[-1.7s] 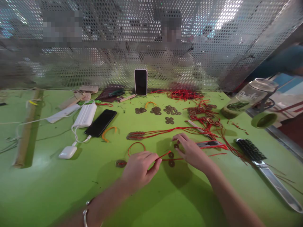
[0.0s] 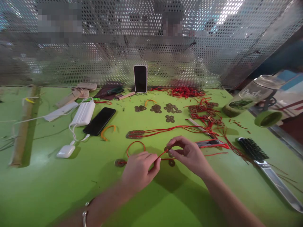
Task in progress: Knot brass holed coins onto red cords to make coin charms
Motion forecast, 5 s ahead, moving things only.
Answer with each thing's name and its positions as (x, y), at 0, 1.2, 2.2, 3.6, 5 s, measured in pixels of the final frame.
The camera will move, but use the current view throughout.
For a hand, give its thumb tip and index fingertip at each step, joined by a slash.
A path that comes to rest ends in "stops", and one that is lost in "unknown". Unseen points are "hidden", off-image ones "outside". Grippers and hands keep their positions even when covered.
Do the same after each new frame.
red cord with knotted brass coins: (137, 154) (138, 154) (137, 155) (149, 161) (149, 162)
brass holed coin: (167, 149) (165, 153) (164, 160) (157, 150) (159, 155)
left hand: (159, 159)/(157, 168) (162, 162)/(161, 157) (165, 165)/(164, 157) (158, 155)/(156, 148) (161, 160)/(159, 153)
right hand: (170, 150)/(171, 145) (168, 155)/(168, 151) (185, 151)/(184, 147) (170, 166)/(168, 165) (164, 162)/(162, 161)

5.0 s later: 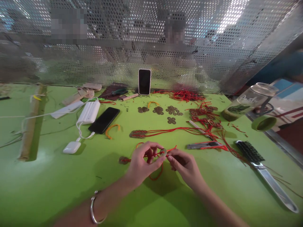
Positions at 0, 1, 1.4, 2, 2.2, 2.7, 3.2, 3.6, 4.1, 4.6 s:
red cord with knotted brass coins: (152, 159) (152, 161) (156, 161) (161, 163) (161, 164) (163, 163) (168, 166) (165, 167) (166, 169) (169, 167)
brass holed coin: (163, 153) (166, 158) (166, 160) (167, 165) (167, 165) (168, 164) (161, 164) (148, 164) (141, 166) (142, 166)
left hand: (164, 157)/(162, 151) (167, 162)/(166, 155) (169, 164)/(166, 158) (169, 169)/(168, 162) (170, 169)/(168, 163) (171, 170)/(169, 163) (165, 172)/(164, 165) (150, 170)/(151, 164) (144, 171)/(145, 165) (140, 170)/(142, 162)
right hand: (167, 159)/(164, 159) (168, 156)/(166, 158) (182, 146)/(177, 149) (206, 152)/(208, 152) (190, 164)/(191, 153) (189, 166)/(187, 158) (187, 169)/(184, 170) (198, 170)/(196, 170) (207, 172)/(205, 171) (213, 171)/(212, 170)

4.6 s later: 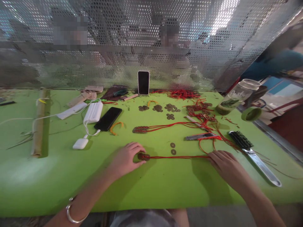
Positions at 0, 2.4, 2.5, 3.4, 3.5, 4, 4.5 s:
red cord with knotted brass coins: (170, 157) (176, 153) (176, 152) (179, 155) (178, 154) (177, 152) (153, 150)
brass holed coin: (146, 157) (145, 153) (145, 152) (147, 153) (144, 154) (146, 152) (146, 150)
left hand: (144, 160)/(146, 154) (148, 159)/(148, 152) (148, 158)/(148, 152) (145, 158)/(145, 153) (144, 157)/(144, 153) (144, 158)/(144, 150) (143, 153)/(143, 145)

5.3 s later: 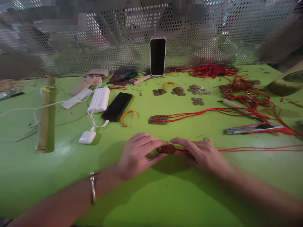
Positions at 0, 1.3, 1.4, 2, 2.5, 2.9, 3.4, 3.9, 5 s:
red cord with knotted brass coins: (181, 151) (179, 147) (179, 147) (194, 143) (193, 143) (196, 150) (191, 157) (179, 153) (164, 146)
brass holed coin: (207, 141) (207, 141) (207, 141) (207, 141) (207, 141) (207, 141) (207, 141) (207, 141) (193, 135)
left hand: (168, 154)/(167, 144) (173, 171)/(170, 150) (172, 170)/(170, 150) (154, 160)/(157, 144) (135, 156)/(139, 141) (146, 144)/(149, 137) (206, 134)/(196, 131) (129, 105)/(128, 107) (157, 146)/(152, 155)
right hand: (178, 151)/(173, 142) (176, 147)/(174, 144) (177, 147)/(175, 144) (233, 145)/(228, 145) (296, 149)/(283, 148) (302, 140)/(282, 135) (210, 136)/(201, 130) (208, 137)/(206, 132) (193, 138)/(193, 136)

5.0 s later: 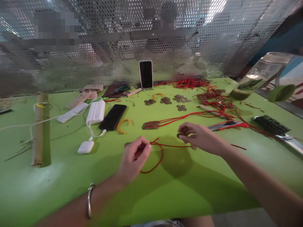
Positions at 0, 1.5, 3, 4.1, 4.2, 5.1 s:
red cord with knotted brass coins: (156, 145) (155, 143) (164, 145) (170, 144) (170, 144) (160, 141)
brass holed coin: (179, 135) (162, 148) (159, 153) (153, 143) (153, 143) (152, 140)
left hand: (151, 145)/(147, 154) (158, 160)/(153, 167) (159, 156)/(160, 148) (155, 146)/(155, 142) (156, 146)/(155, 142) (153, 143)/(154, 138)
right hand: (179, 137)/(180, 136) (167, 150)/(158, 146) (178, 137)/(177, 130) (229, 145)/(228, 141) (231, 147)/(230, 144) (165, 147)/(165, 150)

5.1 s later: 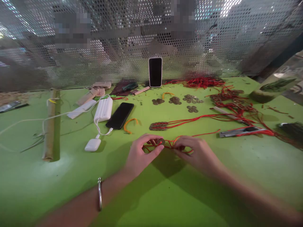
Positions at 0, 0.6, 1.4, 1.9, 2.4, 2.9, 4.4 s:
red cord with knotted brass coins: (169, 144) (170, 145) (171, 142) (171, 142) (169, 141) (170, 141) (178, 139)
brass holed coin: (161, 143) (163, 146) (166, 147) (166, 148) stops
left hand: (162, 146)/(162, 140) (165, 150)/(165, 142) (167, 153)/(167, 142) (166, 152)/(167, 143) (166, 153)/(166, 147) (167, 153)/(166, 146) (164, 152)/(164, 145)
right hand: (174, 150)/(174, 154) (173, 152)/(170, 154) (175, 154)/(171, 158) (171, 153)/(167, 157) (169, 154)/(167, 149) (209, 119)/(210, 117) (223, 129)/(221, 129)

